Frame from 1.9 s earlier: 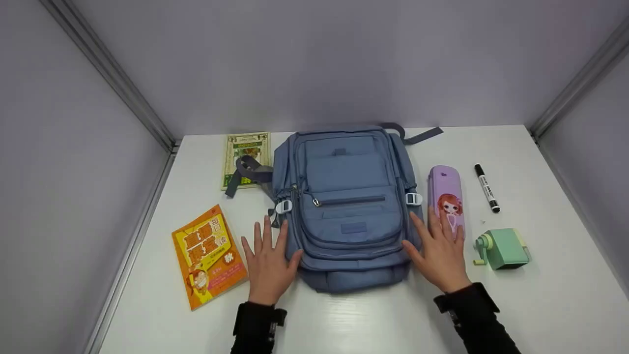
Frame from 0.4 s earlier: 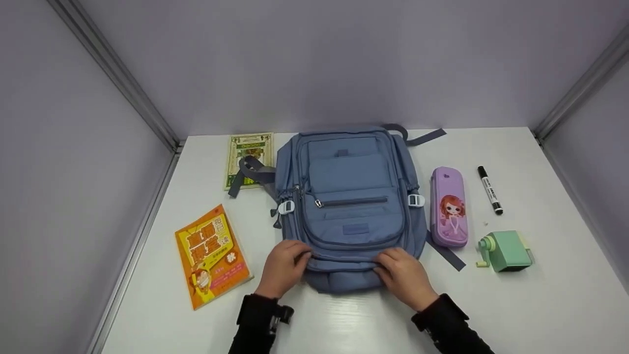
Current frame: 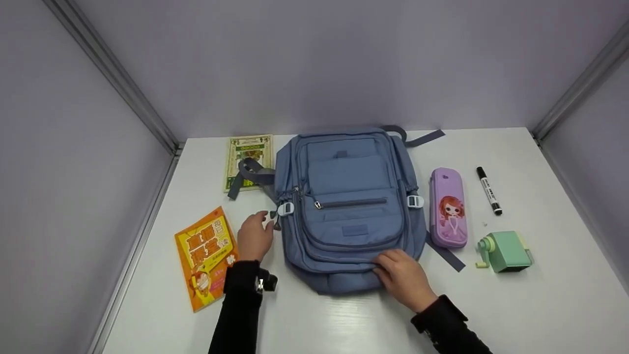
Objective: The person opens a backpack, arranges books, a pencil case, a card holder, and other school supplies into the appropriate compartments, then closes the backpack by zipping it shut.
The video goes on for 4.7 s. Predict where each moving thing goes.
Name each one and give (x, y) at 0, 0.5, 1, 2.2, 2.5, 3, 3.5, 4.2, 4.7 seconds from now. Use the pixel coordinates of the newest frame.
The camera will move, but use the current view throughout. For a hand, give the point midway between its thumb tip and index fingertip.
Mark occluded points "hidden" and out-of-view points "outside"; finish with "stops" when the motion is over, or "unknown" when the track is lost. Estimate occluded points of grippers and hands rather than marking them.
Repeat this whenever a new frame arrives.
left hand: (273, 218) (278, 221) (279, 229) (315, 293) (334, 292) (366, 291) (358, 289) (340, 266) (339, 261)
right hand: (374, 263) (373, 264) (369, 265) (369, 265) (370, 260) (373, 257) (374, 259) (359, 277) (358, 278)

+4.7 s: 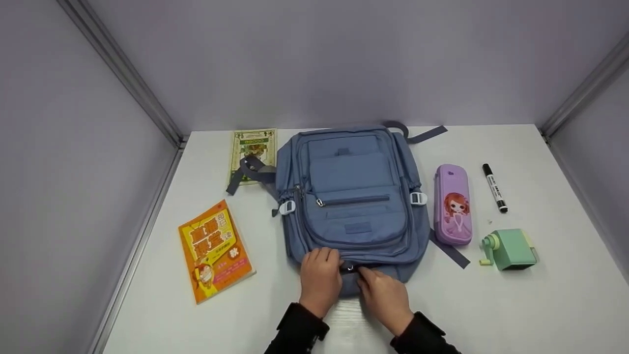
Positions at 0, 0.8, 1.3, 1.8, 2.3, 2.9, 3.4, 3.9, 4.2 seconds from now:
blue backpack: (353, 207) (347, 212) (342, 219) (341, 222) (340, 222) stops
left hand: (340, 256) (323, 257) (303, 247) (297, 239) (299, 240) (303, 243) (286, 247) (203, 278) (209, 280)
right hand: (359, 273) (398, 271) (427, 244) (422, 207) (419, 205) (362, 260) (366, 253) stops

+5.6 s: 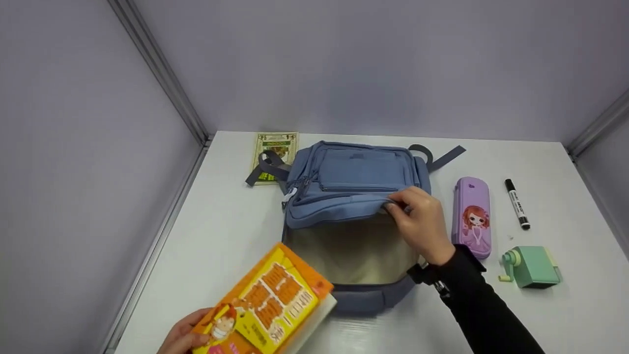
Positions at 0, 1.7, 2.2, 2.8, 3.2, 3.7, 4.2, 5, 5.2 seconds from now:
orange book: (265, 310) (346, 233) hidden hidden hidden hidden hidden hidden hidden
green and cream book: (275, 157) (275, 157) (275, 157) (275, 157) (275, 157) (274, 155) (266, 160) (249, 224) (249, 225)
left hand: (226, 314) (325, 224) unknown
right hand: (389, 200) (380, 198) (376, 213) (390, 218) (392, 226) stops

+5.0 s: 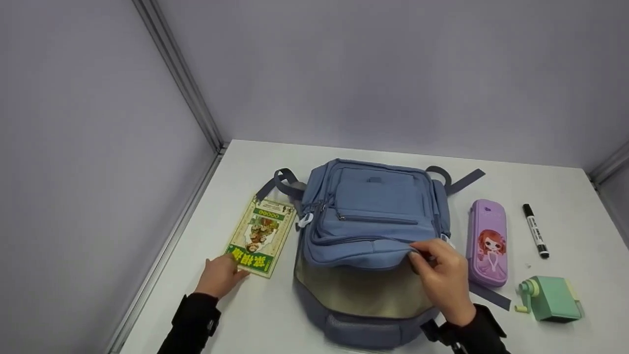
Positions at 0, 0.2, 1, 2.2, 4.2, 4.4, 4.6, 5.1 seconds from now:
green and cream book: (260, 237) (261, 238) (252, 237) (295, 319) hidden hidden hidden hidden
left hand: (245, 272) (244, 266) (227, 263) (246, 315) (394, 310) (375, 294) (338, 251) (345, 284)
right hand: (410, 246) (409, 247) (409, 247) (414, 213) (408, 229) (408, 238) (405, 254) (398, 291)

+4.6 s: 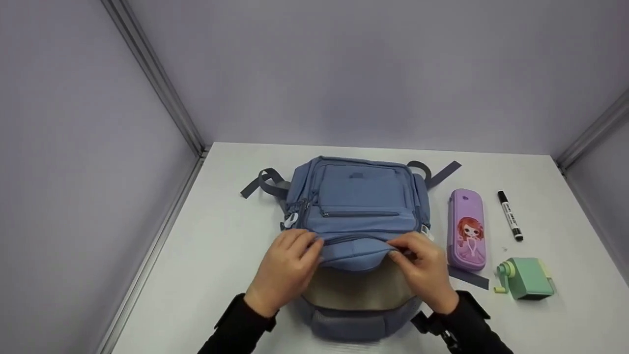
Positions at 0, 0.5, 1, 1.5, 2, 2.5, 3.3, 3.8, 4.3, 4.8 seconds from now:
left hand: (324, 247) (333, 279) (331, 297) (328, 299) (319, 270) (319, 261) (359, 313) (356, 310) stops
right hand: (388, 245) (384, 281) (391, 294) (435, 234) (428, 242) (424, 252) (431, 260) (435, 288) (420, 320) (399, 329)

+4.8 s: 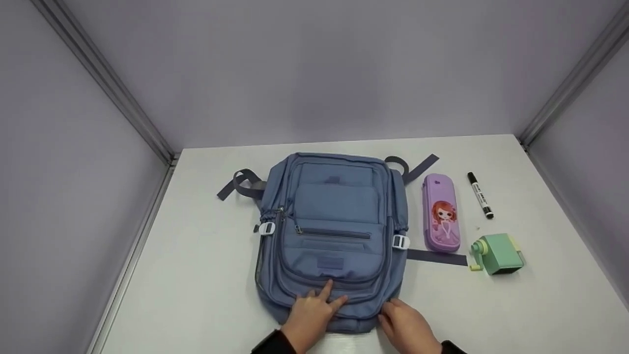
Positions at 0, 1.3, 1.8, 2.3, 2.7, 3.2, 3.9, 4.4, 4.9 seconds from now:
blue backpack: (332, 240) (330, 242) (329, 242) (332, 240) (338, 238) (339, 236) (345, 237) stops
right hand: (383, 318) (395, 273) (395, 272) (401, 262) (409, 253) (412, 252) (335, 291) stops

